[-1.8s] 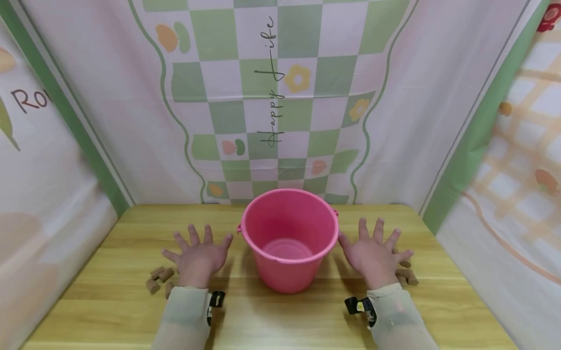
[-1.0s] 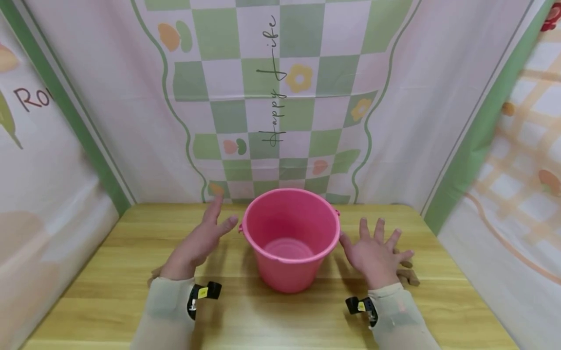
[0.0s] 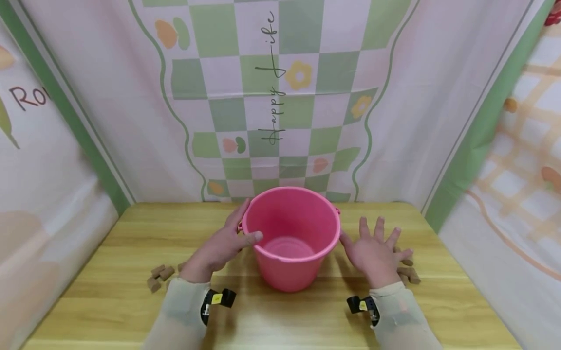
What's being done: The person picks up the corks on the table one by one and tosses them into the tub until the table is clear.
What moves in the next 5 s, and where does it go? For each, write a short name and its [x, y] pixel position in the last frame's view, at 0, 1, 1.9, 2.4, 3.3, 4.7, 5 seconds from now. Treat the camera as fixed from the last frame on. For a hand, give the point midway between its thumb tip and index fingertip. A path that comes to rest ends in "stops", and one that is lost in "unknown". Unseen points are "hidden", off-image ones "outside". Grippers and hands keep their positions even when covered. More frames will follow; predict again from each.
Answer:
pink plastic bucket: [290, 237] [284, 237] [276, 236] stops
left hand: [269, 215] [264, 216] [255, 216] stops
right hand: [363, 224] [364, 225] [367, 225] [380, 216] [415, 207] [438, 243] [431, 248]

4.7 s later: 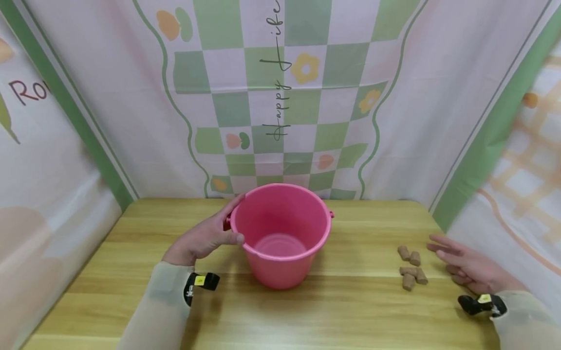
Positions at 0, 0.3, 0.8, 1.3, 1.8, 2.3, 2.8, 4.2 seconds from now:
right hand: [447, 244] [439, 249] [430, 251] [427, 253] [425, 253] stops

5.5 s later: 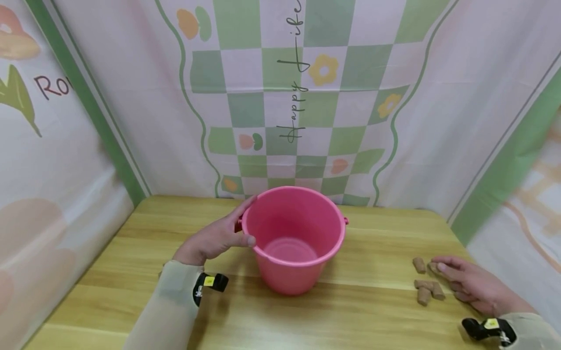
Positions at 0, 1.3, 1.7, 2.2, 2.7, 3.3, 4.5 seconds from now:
brown cork: [433, 267] [437, 265] [442, 259] [440, 246] [429, 235] [408, 223] [365, 219]
right hand: [446, 264] [452, 264] [458, 258] [455, 246] [444, 234] [425, 221] [381, 217]

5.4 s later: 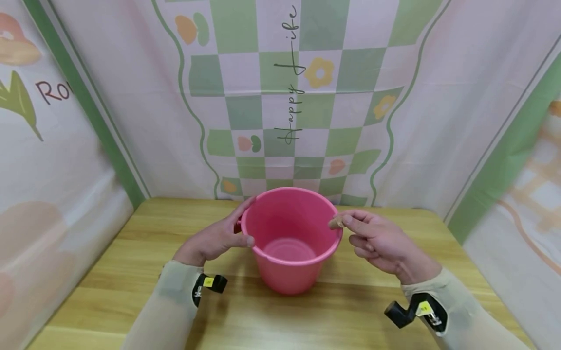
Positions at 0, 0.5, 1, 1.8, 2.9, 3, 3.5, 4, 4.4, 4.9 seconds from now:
right hand: [348, 221] [344, 215] [341, 215] [340, 217] [355, 215] [360, 213] [384, 210] [410, 216] [423, 222] [428, 238]

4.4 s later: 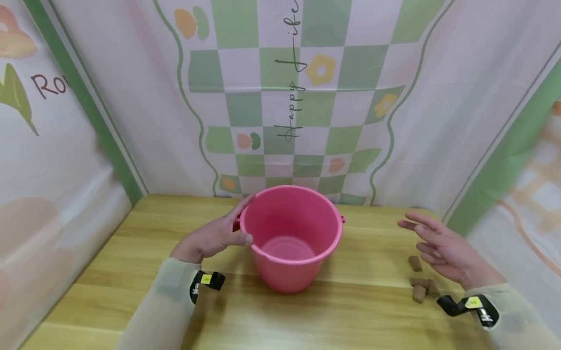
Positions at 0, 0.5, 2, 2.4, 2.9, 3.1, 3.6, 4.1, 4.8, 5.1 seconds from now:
brown cork: [415, 263] [415, 263] [415, 263] [415, 263] [414, 260] [415, 259] [418, 258] [418, 257] [421, 253] [422, 254]
right hand: [423, 222] [427, 238] [427, 257] [426, 260] [421, 260] [423, 258] [428, 257] [429, 252] stops

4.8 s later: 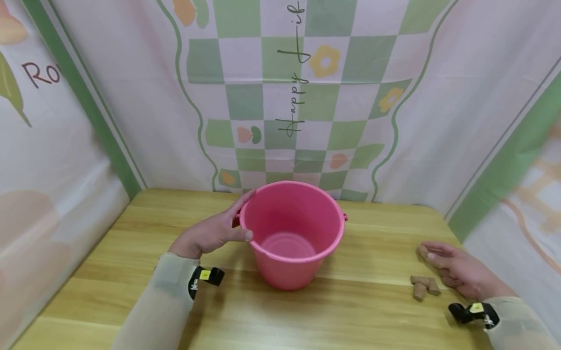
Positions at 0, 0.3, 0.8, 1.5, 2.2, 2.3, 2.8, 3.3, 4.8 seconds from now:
brown cork: [423, 252] [424, 252] [423, 253] [423, 240] [404, 224] [402, 223] [391, 223] [375, 216] [336, 214]
right hand: [436, 249] [435, 249] [436, 250] [437, 238] [420, 223] [417, 224] [406, 221] [390, 215] [350, 212]

